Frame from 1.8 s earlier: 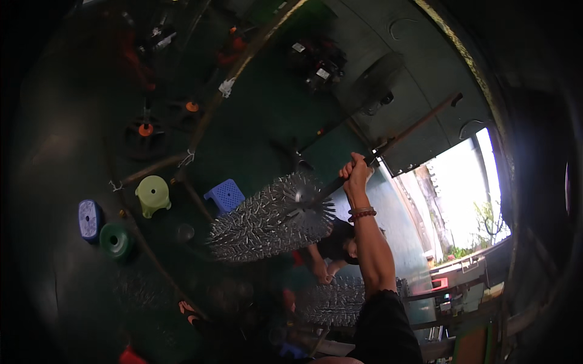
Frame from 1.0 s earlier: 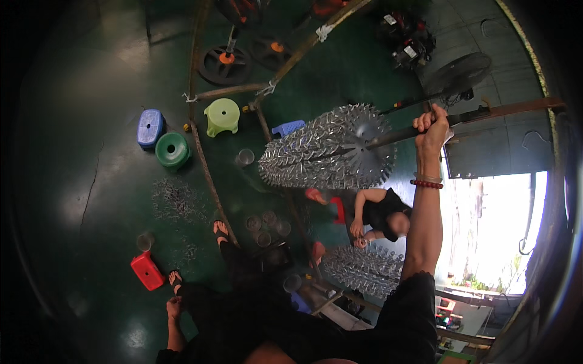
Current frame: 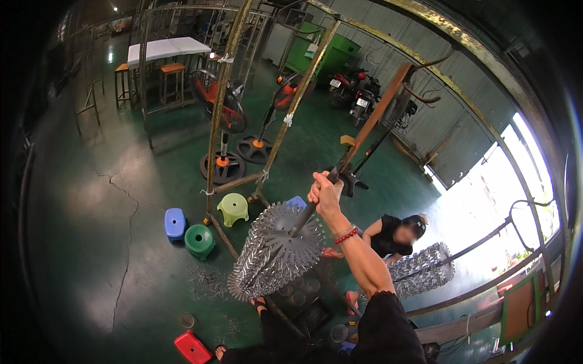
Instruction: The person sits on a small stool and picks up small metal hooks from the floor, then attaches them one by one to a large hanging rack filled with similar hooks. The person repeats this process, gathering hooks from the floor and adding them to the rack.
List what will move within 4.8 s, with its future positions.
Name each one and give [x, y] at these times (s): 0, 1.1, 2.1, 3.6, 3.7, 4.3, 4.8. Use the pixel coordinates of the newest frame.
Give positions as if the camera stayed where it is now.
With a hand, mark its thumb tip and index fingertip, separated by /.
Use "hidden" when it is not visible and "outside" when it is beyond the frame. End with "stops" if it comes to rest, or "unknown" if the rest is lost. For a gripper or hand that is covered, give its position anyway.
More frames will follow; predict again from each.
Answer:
hanging rack of metal parts: [276, 251] [280, 221] [292, 244] [281, 249] [281, 248] [290, 244] [288, 252]
left hand: [200, 361]/[201, 361] [198, 331]/[198, 331] [203, 328]/[203, 329] outside/[218, 362] outside/[222, 363] outside [209, 362]/[210, 359]
right hand: [316, 172]/[323, 183] [308, 140]/[318, 150] [312, 175]/[323, 187] [326, 173]/[335, 185] [326, 172]/[335, 184] [344, 168]/[342, 163] [331, 309]/[331, 302]

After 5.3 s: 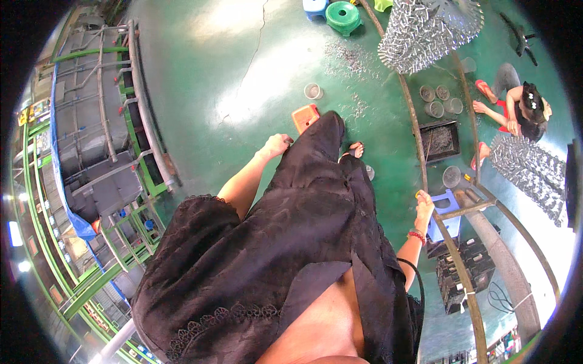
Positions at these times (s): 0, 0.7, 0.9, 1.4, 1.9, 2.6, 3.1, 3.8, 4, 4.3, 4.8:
red plastic stool: [305, 118] [305, 118] [305, 118] [313, 119] [296, 122] [321, 128] [322, 117] stops
left hand: [287, 146]/[291, 144] [283, 102]/[287, 100] [308, 83]/[312, 80] [304, 121]/[308, 114] [299, 127]/[309, 126] [315, 127]/[319, 127] [313, 38]/[317, 38] [343, 67]/[344, 63] [338, 83]/[347, 83] [351, 70]/[359, 71] [378, 87]/[386, 82]
right hand: [419, 195]/[419, 191] [384, 182]/[385, 181] [378, 153]/[380, 158] [367, 139]/[373, 137] [369, 132]/[376, 129] [383, 115]/[393, 120] [338, 115]/[352, 118] [346, 124]/[344, 136] [343, 126]/[349, 140] [354, 132]/[365, 140] [363, 109]/[374, 106]

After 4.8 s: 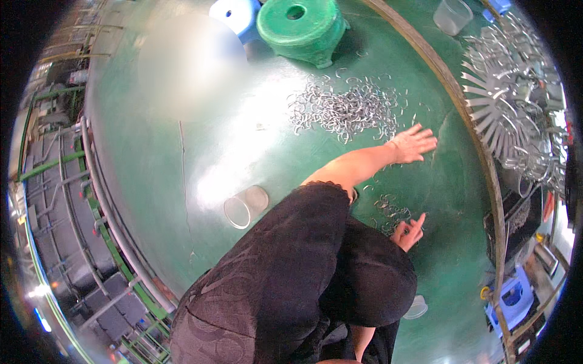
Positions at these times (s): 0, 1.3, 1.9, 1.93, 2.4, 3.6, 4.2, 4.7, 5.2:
small pile of metal hooks: [390, 212] [390, 212] [390, 212] [390, 212] [393, 224] [415, 211] [405, 199] [414, 198] [402, 184]
left hand: [420, 159]/[431, 144] [324, 165]/[344, 162] [361, 188]/[379, 179] [353, 181]/[368, 170] [364, 181]/[372, 171] [375, 211]/[393, 210] [344, 218]/[360, 225] [374, 187]/[395, 179] [346, 155]/[355, 136]
right hand: [404, 225]/[424, 216] [408, 251]/[420, 245] [371, 265]/[382, 264] [364, 264]/[374, 264] [360, 227]/[361, 237] [383, 226]/[405, 218] [385, 220]/[407, 219] [456, 255]/[459, 256] [409, 190]/[423, 185]

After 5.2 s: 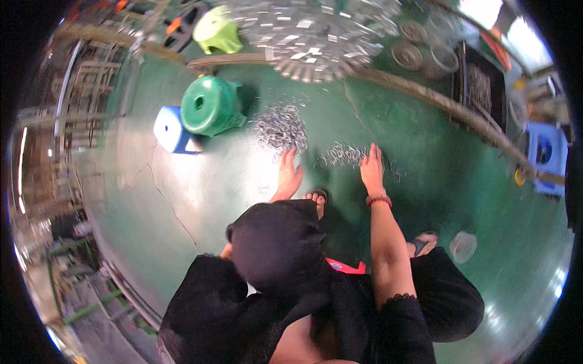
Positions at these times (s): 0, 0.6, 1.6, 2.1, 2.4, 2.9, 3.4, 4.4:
small metal clip: hidden hidden hidden hidden hidden [262, 46] [222, 89] [395, 115]
left hand: [298, 170]/[292, 153] [295, 234]/[294, 228] [282, 237]/[283, 237] [223, 135]/[218, 133] [280, 34]/[273, 33] [260, 48]/[261, 46] [216, 87]/[217, 86] [382, 113]/[375, 112]
right hand: [366, 156]/[374, 144] [357, 113]/[358, 112] [386, 201]/[379, 176] [366, 190]/[359, 166] [330, 237]/[324, 210] [361, 231]/[358, 207] [363, 241]/[363, 217] [398, 14]/[393, 20]

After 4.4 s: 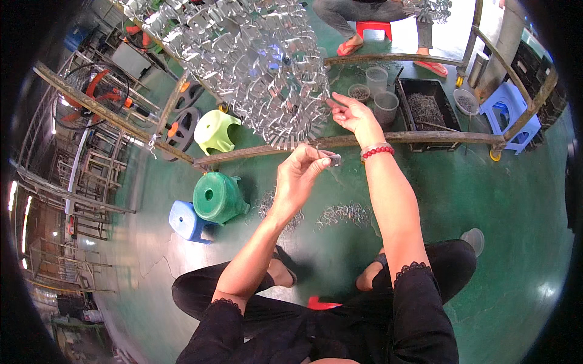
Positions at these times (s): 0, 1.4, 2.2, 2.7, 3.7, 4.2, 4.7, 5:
hanging rack of metal parts: [255, 64] [255, 64] [244, 60] [241, 72] [263, 70] [264, 63] [293, 60] [306, 67]
small metal clip: [334, 160] [327, 122] hidden hidden [253, 147] [251, 156] [255, 164] [263, 159]
left hand: [327, 162]/[322, 163] [331, 139]/[322, 140] [260, 132]/[253, 131] [264, 124]/[261, 124] [257, 151]/[255, 148] [254, 159]/[254, 160] [257, 167]/[257, 166] [262, 161]/[264, 162]
right hand: [333, 93]/[333, 98] [334, 130]/[332, 130] [311, 151]/[311, 148] [304, 148]/[304, 146] [324, 141]/[323, 134] [335, 131]/[330, 126] [354, 107]/[350, 112] [361, 101]/[356, 106]

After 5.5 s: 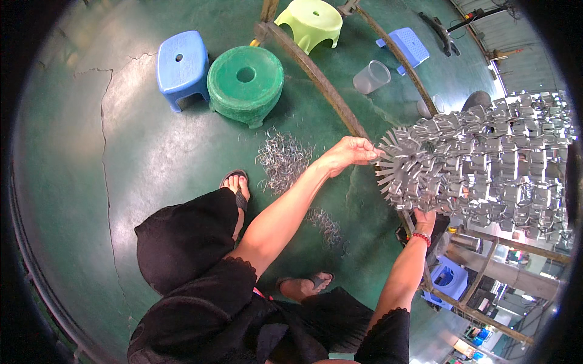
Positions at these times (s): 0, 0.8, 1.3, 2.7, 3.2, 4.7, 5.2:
hanging rack of metal parts: [478, 166] [479, 151] [485, 169] [486, 175] [486, 179] [477, 178] [498, 177]
small metal clip: [379, 154] [377, 179] [376, 194] hidden hidden hidden hidden
left hand: [375, 154]/[372, 154] [369, 175]/[372, 172] [369, 208]/[370, 204] [315, 177]/[315, 174] [311, 161]/[311, 157] [308, 160]/[308, 154] [317, 169]/[318, 165]
right hand: [432, 194]/[424, 188] [440, 183]/[430, 174] [439, 190]/[429, 180] [378, 236]/[371, 225] [375, 188]/[379, 177] [388, 203]/[396, 190] [400, 213]/[399, 197]

